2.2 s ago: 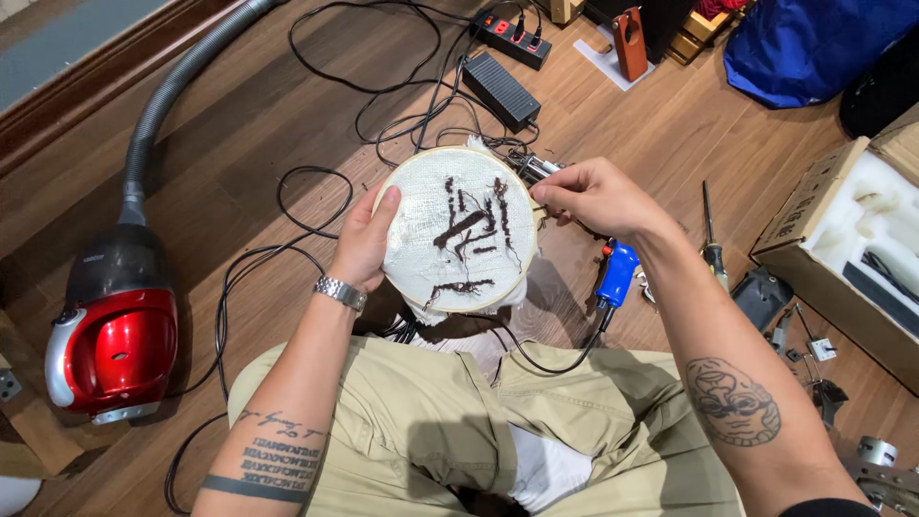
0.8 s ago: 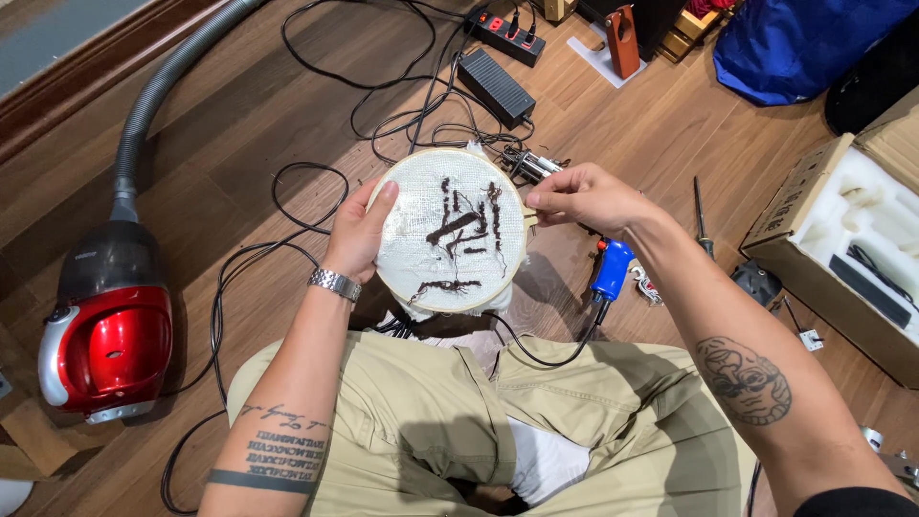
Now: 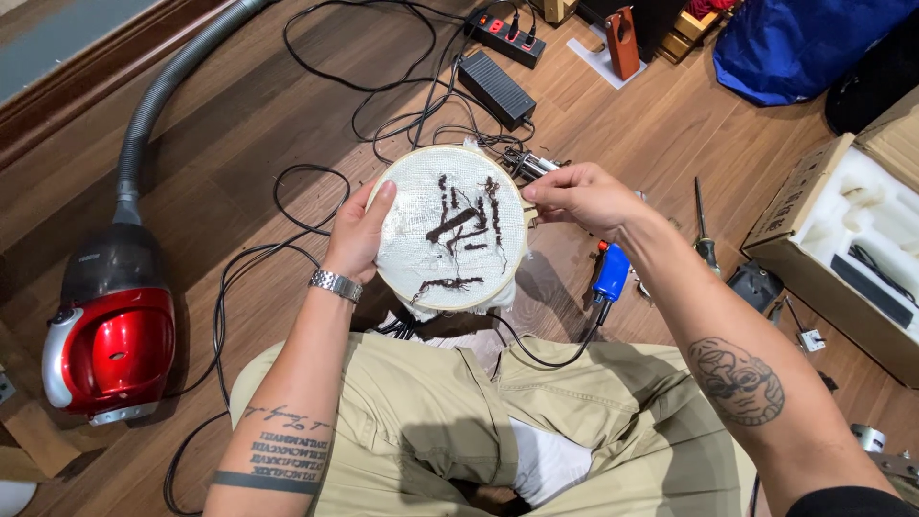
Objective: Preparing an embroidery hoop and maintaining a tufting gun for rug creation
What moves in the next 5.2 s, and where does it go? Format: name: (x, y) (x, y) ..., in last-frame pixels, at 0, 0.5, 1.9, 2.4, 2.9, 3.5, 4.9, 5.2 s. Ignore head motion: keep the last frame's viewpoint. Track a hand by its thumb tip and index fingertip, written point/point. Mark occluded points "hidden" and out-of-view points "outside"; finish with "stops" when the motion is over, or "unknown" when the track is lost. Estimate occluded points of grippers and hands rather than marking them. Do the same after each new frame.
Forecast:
wooden embroidery hoop with white tufted fabric: (447, 228) (446, 231) (447, 228) (447, 227) (448, 226) (440, 209) (476, 198) (485, 214)
left hand: (388, 186)/(389, 178) (388, 190)/(392, 186) (387, 188)/(390, 180) (385, 186)/(388, 179) (383, 187)/(388, 179) (370, 183)/(390, 184) (377, 181)/(398, 185) (401, 194)/(408, 204)
right hand: (524, 194)/(526, 195) (524, 188)/(525, 194) (522, 196)/(523, 191) (522, 183)/(519, 185) (522, 181)/(522, 181) (526, 217)/(518, 214) (549, 185)/(544, 188) (568, 170)/(550, 194)

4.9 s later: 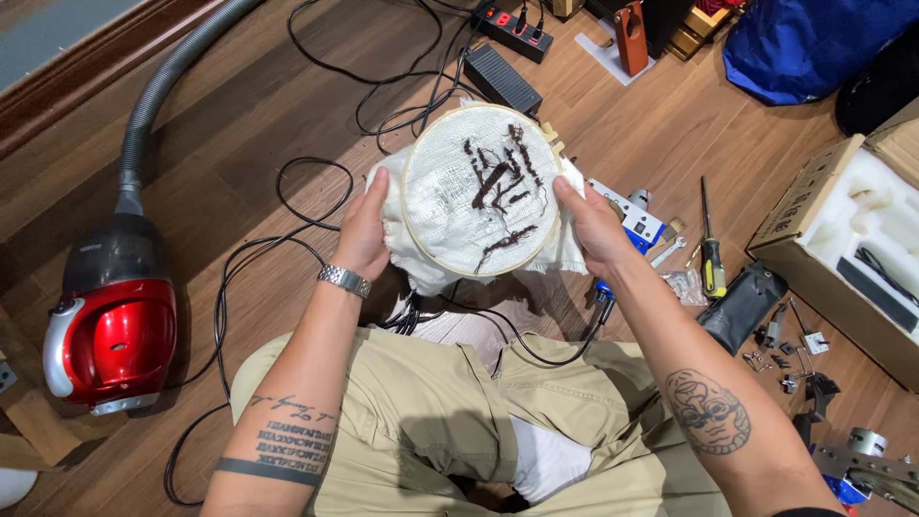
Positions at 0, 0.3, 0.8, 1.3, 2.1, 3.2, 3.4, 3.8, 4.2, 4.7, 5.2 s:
wooden embroidery hoop with white tufted fabric: (481, 191) (490, 208) (484, 209) (478, 202) (487, 227) (500, 235) (508, 228) (516, 225) (520, 210) (514, 224) (509, 239)
left hand: (382, 172)/(402, 177) (405, 186)/(412, 196) (397, 175)/(405, 172) (395, 189)/(385, 180) (447, 199)/(430, 165) (528, 246)/(504, 160) (523, 251)/(496, 153) (506, 215)/(473, 143) (530, 251)/(489, 149) (496, 207)/(460, 142) (559, 264)/(508, 155)
right hand: (555, 179)/(549, 182) (574, 164)/(555, 188) (568, 165)/(548, 193) (569, 165)/(539, 195) (565, 175)/(551, 207) (557, 168)/(543, 202) (570, 164)/(555, 197) (585, 161)/(570, 194) (601, 148)/(579, 179) (588, 163)/(569, 192) (522, 169)/(510, 208)

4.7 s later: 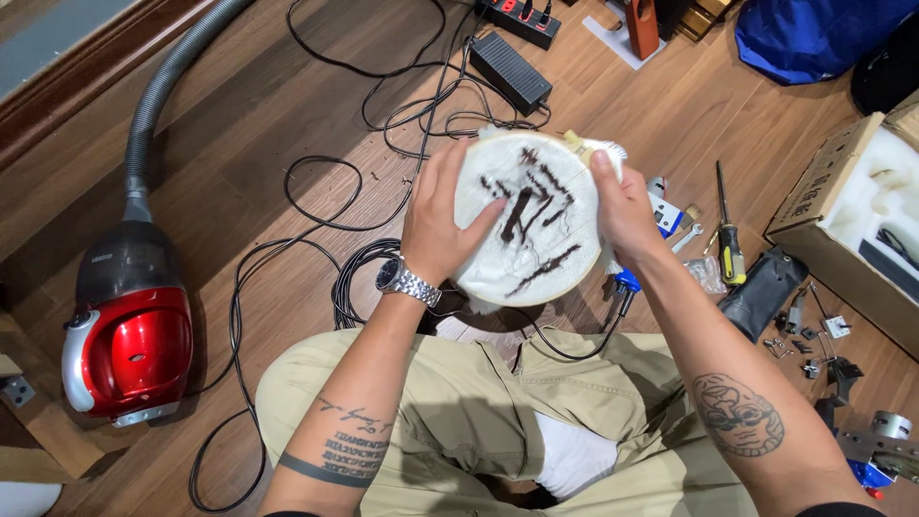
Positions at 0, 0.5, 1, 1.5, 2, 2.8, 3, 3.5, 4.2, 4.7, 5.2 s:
wooden embroidery hoop with white tufted fabric: (524, 218) (521, 235) (530, 239) (527, 237) (533, 240) (535, 259) (529, 258) (542, 247) (525, 226) (523, 242) (530, 232)
left hand: (506, 202)/(466, 135) (573, 258)/(517, 147) (546, 220)/(514, 171) (549, 228)/(516, 180) (544, 218)/(512, 183) (557, 264)/(535, 186) (554, 266)/(531, 184) (549, 214)/(519, 173) (561, 239)/(540, 189) (563, 253)/(538, 197) (560, 258)/(544, 198)
right hand: (600, 152)/(580, 183) (533, 162)/(521, 203) (525, 176)/(545, 221) (553, 175)/(553, 223) (531, 168)/(552, 215) (546, 172)/(564, 220) (548, 180)/(560, 220) (574, 186)/(574, 211) (551, 203)/(549, 205) (554, 194)/(563, 204) (554, 200)/(544, 207)

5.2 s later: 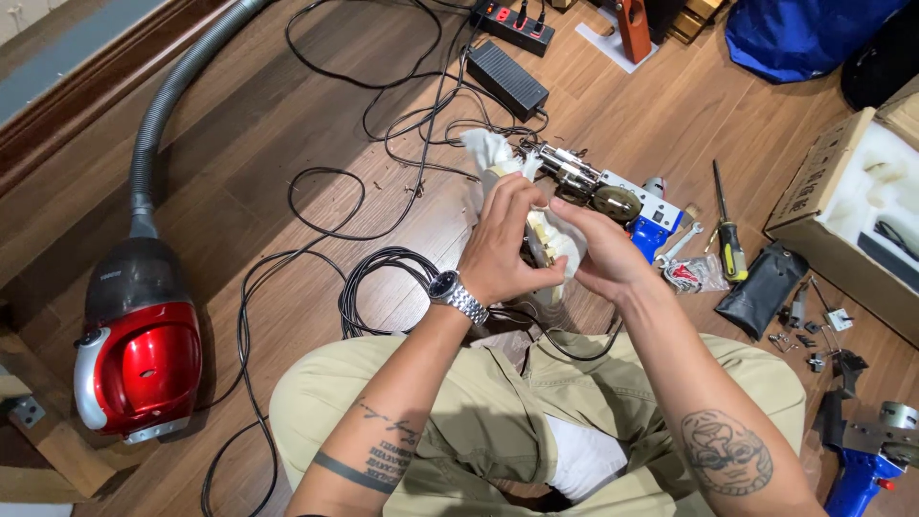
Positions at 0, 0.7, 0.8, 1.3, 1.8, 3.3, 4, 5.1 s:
wooden embroidery hoop with white tufted fabric: (531, 237) (514, 231) (515, 231) (521, 250) (516, 247) (521, 254) stops
left hand: (562, 261)/(544, 203) (516, 196)/(487, 177) (514, 205)/(488, 191) (523, 216)/(489, 187) (529, 226)/(504, 205) (533, 241)/(521, 223) (542, 256)/(526, 224) (546, 270)/(520, 202)
right hand: (554, 204)/(544, 211) (531, 251)/(531, 248) (533, 241)/(537, 236) (539, 219)/(552, 222) (532, 235)/(530, 231) (535, 228)/(543, 221) (528, 222)/(531, 226) (532, 216)/(530, 224)

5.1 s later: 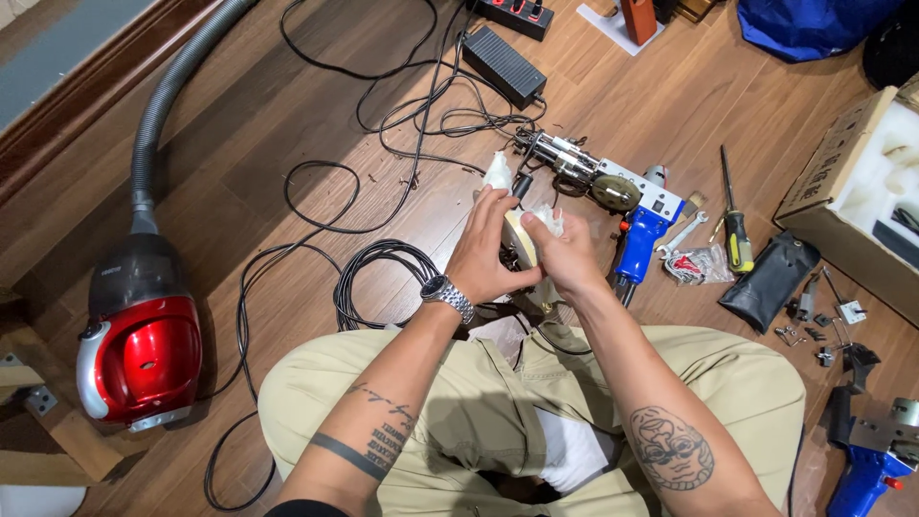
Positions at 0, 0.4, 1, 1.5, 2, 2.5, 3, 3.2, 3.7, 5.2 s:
wooden embroidery hoop with white tufted fabric: (521, 248) (529, 251) (525, 253) (529, 258) (531, 254) (536, 261) stops
left hand: (544, 269)/(516, 199) (556, 291)/(527, 205) (546, 259)/(522, 215) (556, 278)/(525, 209) (562, 277)/(520, 205) (567, 285)/(527, 209) (567, 284)/(525, 209) (562, 283)/(530, 209) (575, 295)/(531, 217) (559, 264)/(520, 215)
right hand: (530, 212)/(528, 221) (529, 213)/(530, 231) (533, 224)/(538, 227) (521, 225)/(528, 240) (551, 216)/(555, 216) (530, 217)/(530, 232) (530, 226)/(534, 221) (540, 216)/(544, 213) (533, 212)/(532, 232) (513, 222)/(541, 219)

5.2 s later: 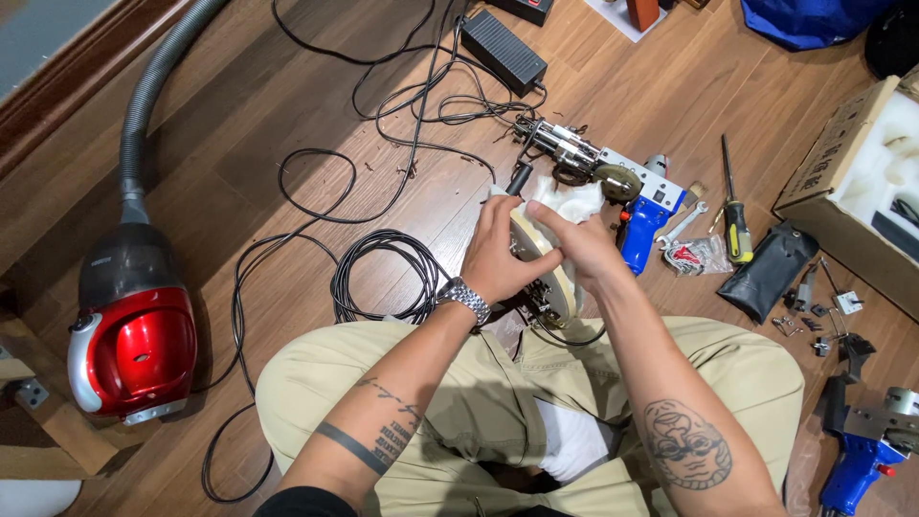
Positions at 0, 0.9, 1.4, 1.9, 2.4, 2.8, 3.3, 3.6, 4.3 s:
wooden embroidery hoop with white tufted fabric: (540, 256) (543, 258) (545, 265) (548, 262) (571, 254) (589, 246) (584, 229) (575, 212) (528, 219)
left hand: (562, 252)/(522, 202) (561, 260)/(524, 202) (571, 272)/(531, 206) (579, 279)/(530, 195) (537, 218)/(513, 205) (539, 238)/(527, 236) (558, 249)/(527, 241) (535, 220)/(492, 209) (540, 205)/(501, 150)
right hand: (516, 209)/(543, 206) (526, 213)/(547, 207) (535, 216)/(545, 215) (541, 208)/(549, 205) (597, 186)/(606, 195) (626, 155)/(628, 162) (611, 158)/(614, 154) (634, 160)/(630, 150) (518, 242)/(543, 214)

